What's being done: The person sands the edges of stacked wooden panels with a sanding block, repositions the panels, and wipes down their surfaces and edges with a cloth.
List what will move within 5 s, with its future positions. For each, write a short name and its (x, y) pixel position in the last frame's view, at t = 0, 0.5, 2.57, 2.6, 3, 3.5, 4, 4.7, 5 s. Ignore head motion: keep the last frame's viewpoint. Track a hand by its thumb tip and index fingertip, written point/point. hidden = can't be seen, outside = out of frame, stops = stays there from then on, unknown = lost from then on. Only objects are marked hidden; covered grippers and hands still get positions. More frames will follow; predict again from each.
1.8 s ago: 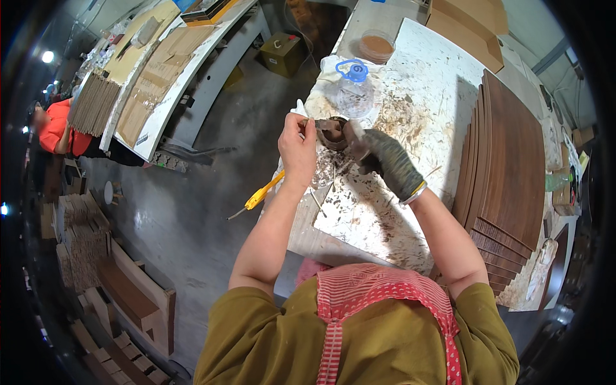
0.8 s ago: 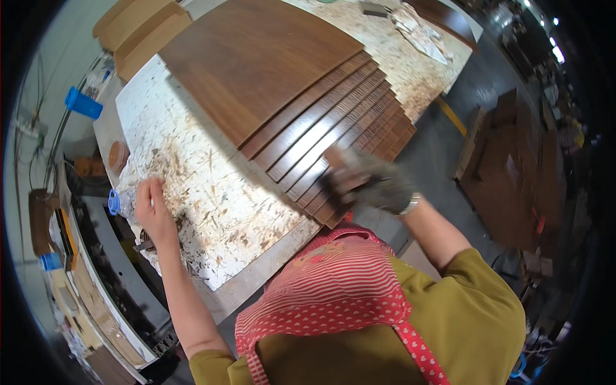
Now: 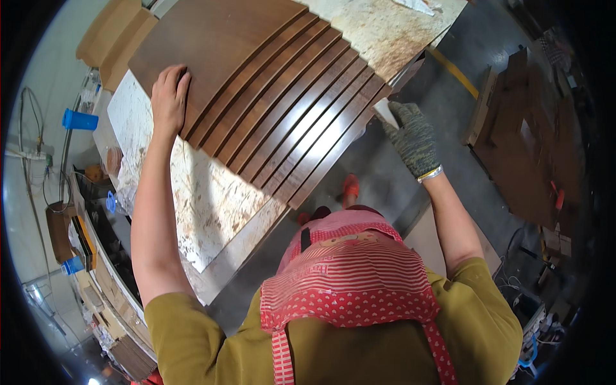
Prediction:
sanding block: (386, 113) (347, 169) (378, 71) (375, 71) (261, 220) (367, 60) (295, 149) (239, 206) (361, 49)
left hand: (186, 75)/(182, 66) (188, 70)/(184, 61) (189, 73)/(183, 65) (189, 72)/(182, 65) (195, 63)/(189, 55) (189, 75)/(183, 67) (188, 75)/(182, 67) (194, 68)/(188, 60) (191, 73)/(186, 65)
right hand: (392, 123)/(395, 101) (350, 182)/(354, 156) (381, 81)/(388, 63) (377, 82)/(384, 63) (271, 230)/(263, 209) (369, 70)/(375, 53) (299, 163)/(302, 140) (255, 207)/(247, 188) (362, 54)/(370, 39)

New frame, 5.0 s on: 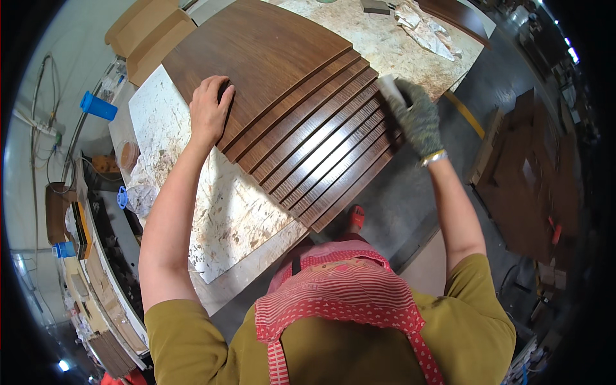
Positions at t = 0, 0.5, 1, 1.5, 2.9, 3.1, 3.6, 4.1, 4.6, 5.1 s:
sanding block: (391, 91) (277, 171) (388, 69) (245, 187) (279, 95) (205, 199) (281, 136) (334, 96) (307, 99) (171, 250)
left hand: (230, 89)/(225, 79) (232, 86)/(227, 77) (234, 88)/(227, 79) (236, 87)/(229, 76) (225, 97)/(218, 79) (229, 94)/(223, 78) (223, 99)/(217, 82) (219, 101)/(214, 84) (224, 99)/(220, 82) (156, 154)/(163, 149)
right hand: (392, 97)/(399, 83) (289, 186)/(284, 161) (388, 73)/(395, 61) (262, 200)/(256, 178) (291, 106)/(293, 86) (228, 206)/(222, 189) (299, 151)/(294, 124) (355, 101)/(351, 79) (320, 113)/(319, 87) (180, 254)/(184, 244)

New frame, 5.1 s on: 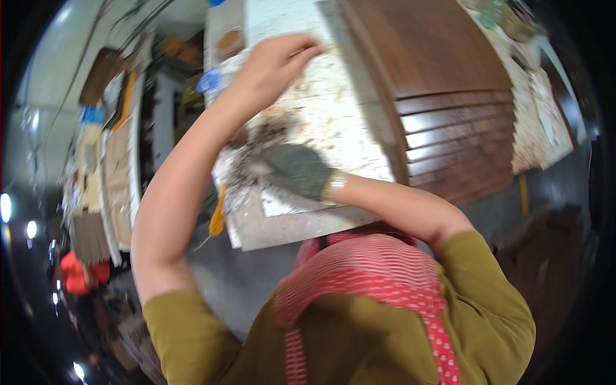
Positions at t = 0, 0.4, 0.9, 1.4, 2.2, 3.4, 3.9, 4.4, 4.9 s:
sanding block: (258, 167) (283, 168) (297, 155) hidden hidden hidden hidden hidden hidden
stained white cloth: (546, 106) (546, 106) (536, 96) (528, 95) (524, 117) (474, 96) (500, 102) (453, 122) (447, 149)
left hand: (316, 52)/(318, 53) (334, 75)/(337, 74) (372, 39)/(372, 20) (378, 41)/(380, 23) (384, 37)/(387, 21) (384, 38)/(383, 21) (395, 39)/(392, 20) unknown
right hand: (261, 175)/(266, 166) (286, 199)/(275, 180) (549, 124)/(554, 123) (539, 92)/(543, 90) (531, 105)/(536, 98) (431, 102)/(440, 71) (525, 98)/(527, 84) (454, 118)/(460, 98) (481, 132)/(480, 112)

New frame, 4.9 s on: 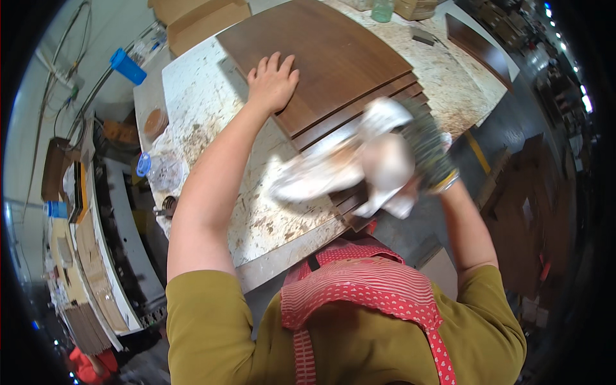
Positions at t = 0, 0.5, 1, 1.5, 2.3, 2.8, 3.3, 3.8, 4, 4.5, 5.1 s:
stained white cloth: (366, 159) (329, 201) (331, 192) (356, 187) (443, 121) (457, 135) (448, 132) (435, 140) (425, 152) (380, 189) (435, 152)
right hand: (393, 131)/(388, 111) (313, 193)/(302, 176) (342, 171)/(334, 147) (318, 199)/(306, 175) (418, 126)/(416, 103) (445, 106)/(442, 97) (444, 116)/(441, 101) (416, 143)/(404, 121) (391, 163)/(385, 141) (323, 217)/(320, 199) (441, 132)/(436, 114)

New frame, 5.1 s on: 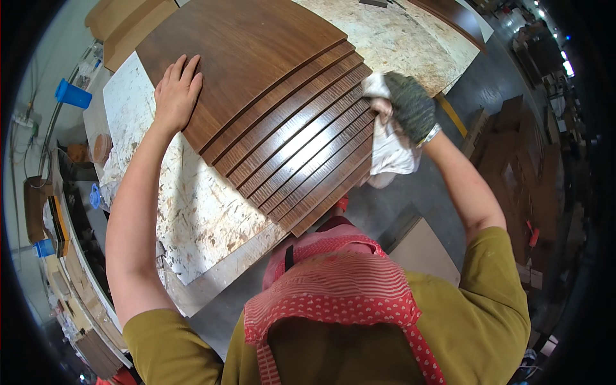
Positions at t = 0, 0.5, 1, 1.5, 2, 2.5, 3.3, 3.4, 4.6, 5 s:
stained white cloth: (388, 130) (340, 174) (303, 223) (295, 236) (399, 145) (415, 124) (297, 224) (318, 218) (374, 158) (355, 177)
left hand: (198, 77)/(193, 58) (204, 72)/(199, 52) (207, 67)/(202, 48) (205, 69)/(200, 50) (195, 74)/(192, 55) (187, 78)/(188, 58) (200, 73)/(197, 53) (206, 67)/(201, 50) (191, 72)/(190, 53) (195, 70)/(193, 50)
right hand: (393, 106)/(384, 86) (304, 194)/(292, 172) (271, 240)/(263, 225) (284, 237)/(273, 219) (411, 115)/(404, 98) (420, 118)/(414, 98) (306, 220)/(303, 194) (316, 211)/(316, 185) (358, 175)/(364, 151) (354, 180)/(354, 158)

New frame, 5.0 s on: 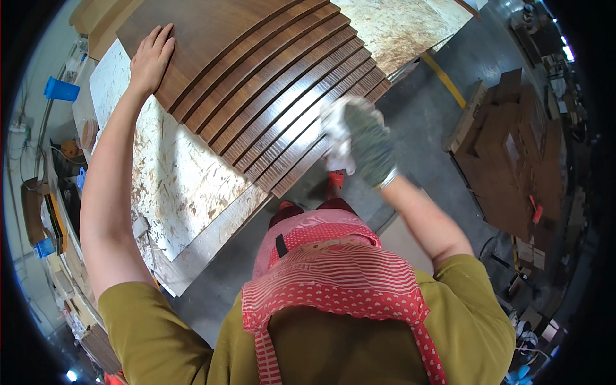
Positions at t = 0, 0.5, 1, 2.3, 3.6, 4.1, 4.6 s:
stained white cloth: (341, 133) (320, 182) (323, 149) (283, 197) (408, 102) (346, 165) (327, 205)
right hand: (340, 136)/(339, 114) (340, 150)/(343, 128) (328, 165)/(313, 139) (290, 197)/(287, 172) (419, 87)/(415, 75) (372, 121)/(368, 105) (354, 176)/(351, 163)

